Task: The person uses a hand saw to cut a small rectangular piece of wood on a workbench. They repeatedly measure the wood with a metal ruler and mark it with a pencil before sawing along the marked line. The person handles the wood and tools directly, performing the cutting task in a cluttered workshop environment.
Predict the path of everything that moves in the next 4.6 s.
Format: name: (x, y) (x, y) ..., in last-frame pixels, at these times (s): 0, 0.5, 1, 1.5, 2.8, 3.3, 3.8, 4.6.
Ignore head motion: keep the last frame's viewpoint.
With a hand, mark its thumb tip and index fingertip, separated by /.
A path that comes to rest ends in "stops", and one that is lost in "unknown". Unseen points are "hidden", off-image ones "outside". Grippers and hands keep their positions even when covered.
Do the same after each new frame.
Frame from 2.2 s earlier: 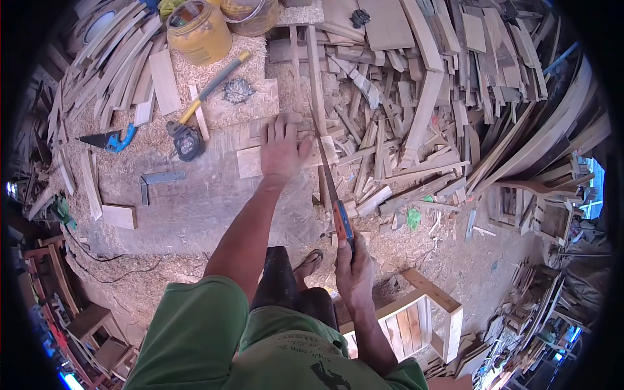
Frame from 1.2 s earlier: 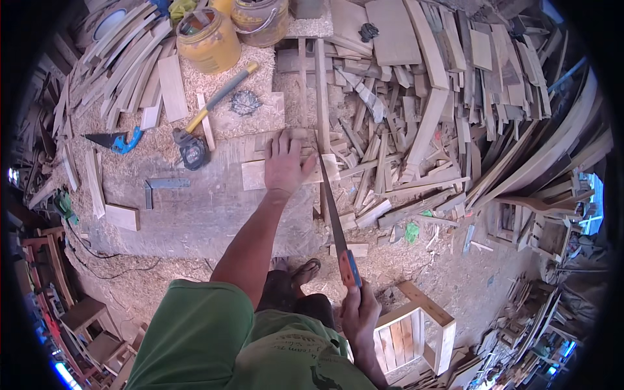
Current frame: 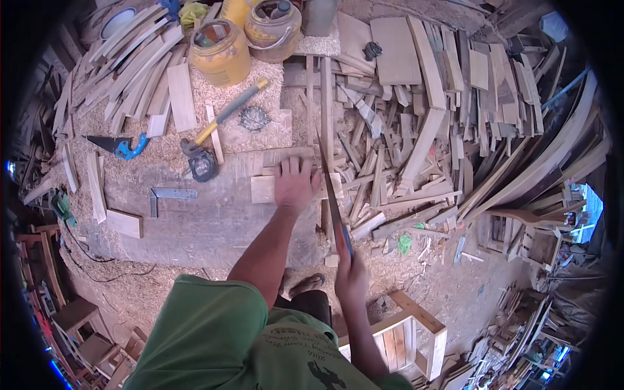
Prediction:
hand saw with orange, blue and black handle: (334, 209) (335, 213) (335, 208) (333, 207) (337, 257) (337, 259) (334, 265) (328, 188)
right hand: (346, 248)/(344, 254) (343, 251)/(343, 255) (343, 246)/(344, 250) (341, 246)/(341, 250) (344, 296)/(345, 292) (341, 294)/(343, 289) (337, 299)/(341, 292) (331, 233)/(331, 235)

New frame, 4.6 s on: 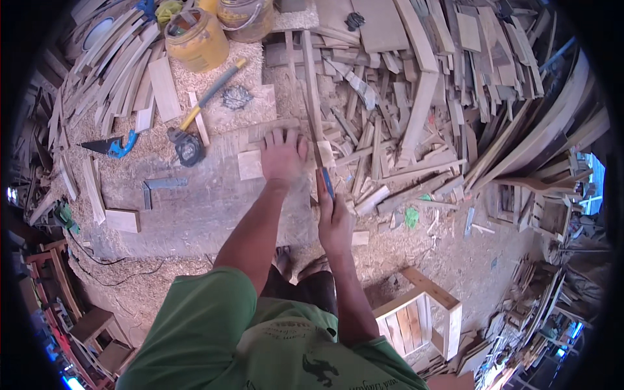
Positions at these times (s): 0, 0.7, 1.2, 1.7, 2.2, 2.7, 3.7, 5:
hand saw with orange, blue and black handle: (319, 158) (328, 242) (329, 245) (319, 159) (312, 161) (322, 197) (322, 198) (322, 241)
left hand: (302, 142)/(290, 137) (302, 140)/(291, 136) (296, 138)/(289, 135) (302, 161)/(294, 133) (300, 172)/(291, 131) stops
right hand: (325, 206)/(327, 207) (336, 284)/(338, 273) (336, 289)/(337, 277) (322, 201)/(325, 203) (315, 202)/(319, 206) (324, 238)/(326, 233) (324, 238)/(325, 236) (326, 275)/(330, 265)

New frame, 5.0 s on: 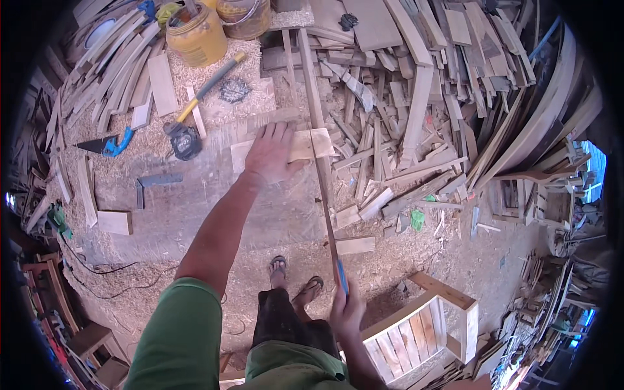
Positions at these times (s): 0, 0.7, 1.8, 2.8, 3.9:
hand saw with orange, blue and black handle: (331, 237) (330, 184) (323, 166) (323, 163) (330, 186)
right hand: (337, 274)/(341, 264) (334, 233)/(337, 229) (332, 216)/(332, 220) (329, 212)/(333, 216) (343, 239)/(346, 248)

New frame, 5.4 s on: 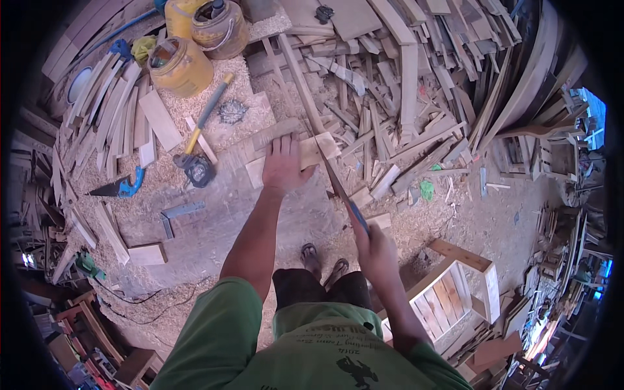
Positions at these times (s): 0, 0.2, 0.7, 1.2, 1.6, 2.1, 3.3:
hand saw with orange, blue and black handle: (341, 191) (352, 202) (351, 202) (353, 210) (355, 215) (354, 208) (363, 195)
right hand: (358, 229)/(365, 238) (364, 239)/(371, 248) (365, 235)/(368, 244) (368, 251)/(370, 256) (369, 258)/(373, 262) (366, 252)/(369, 254) (382, 240)/(384, 233)

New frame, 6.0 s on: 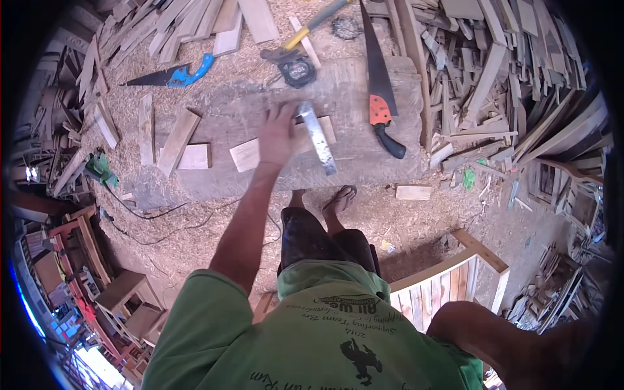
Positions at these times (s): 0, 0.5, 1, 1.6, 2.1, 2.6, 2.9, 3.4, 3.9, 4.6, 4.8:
hand saw with orange, blue and black handle: (379, 83) (379, 83) (379, 83) (379, 83) (379, 83) (379, 83) (381, 81) (443, 94) (460, 125) (451, 133) (454, 136)
pale rectangular wooden board: (283, 143) (282, 146) (284, 145) (282, 146) (285, 141) (280, 141) (284, 144) (349, 114) (379, 96) stops
metal try square ruler: (316, 135) (327, 140) (329, 140) (330, 141) (257, 96) (245, 92) stops
yellow pencil: hidden (397, 160) (342, 134) (349, 159) hidden hidden hidden hidden hidden hidden hidden
left hand: (290, 124)/(295, 102) (311, 126)/(311, 107) (318, 122)/(313, 108) (320, 122)/(314, 110) (285, 116)/(267, 101) (303, 148)/(297, 116) (304, 155)/(299, 121) (374, 131)/(370, 93) (401, 113)/(401, 80) (414, 82)/(397, 68) (416, 81)/(398, 70)

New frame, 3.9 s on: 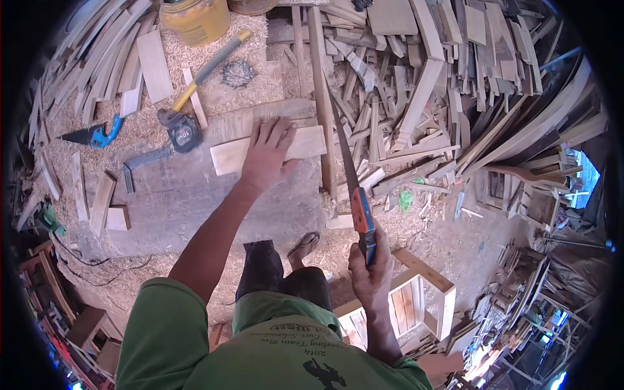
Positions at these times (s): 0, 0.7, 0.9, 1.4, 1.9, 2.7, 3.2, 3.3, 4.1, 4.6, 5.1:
hand saw with orange, blue and black handle: (352, 177) (344, 186) (346, 190) (339, 170) (332, 144) (354, 213) (357, 213) (346, 180) (334, 163) (336, 172) (337, 177)
left hand: (296, 162)/(293, 126) (311, 124)/(292, 111) (314, 123)/(293, 114) (312, 125)/(293, 111) (314, 123)/(294, 113) (306, 121)/(296, 117) (307, 122)/(297, 117) (309, 123)/(298, 116) (304, 124)/(293, 119) stops
right hand: (353, 248)/(367, 221) (353, 245)/(361, 223) (356, 245)/(360, 224) (359, 225)/(352, 219) (349, 197)/(346, 197) (370, 256)/(365, 257) (374, 257)/(367, 262) (366, 226)/(360, 232) (356, 207)/(354, 215) (355, 214)/(352, 224) (354, 222)/(351, 226)

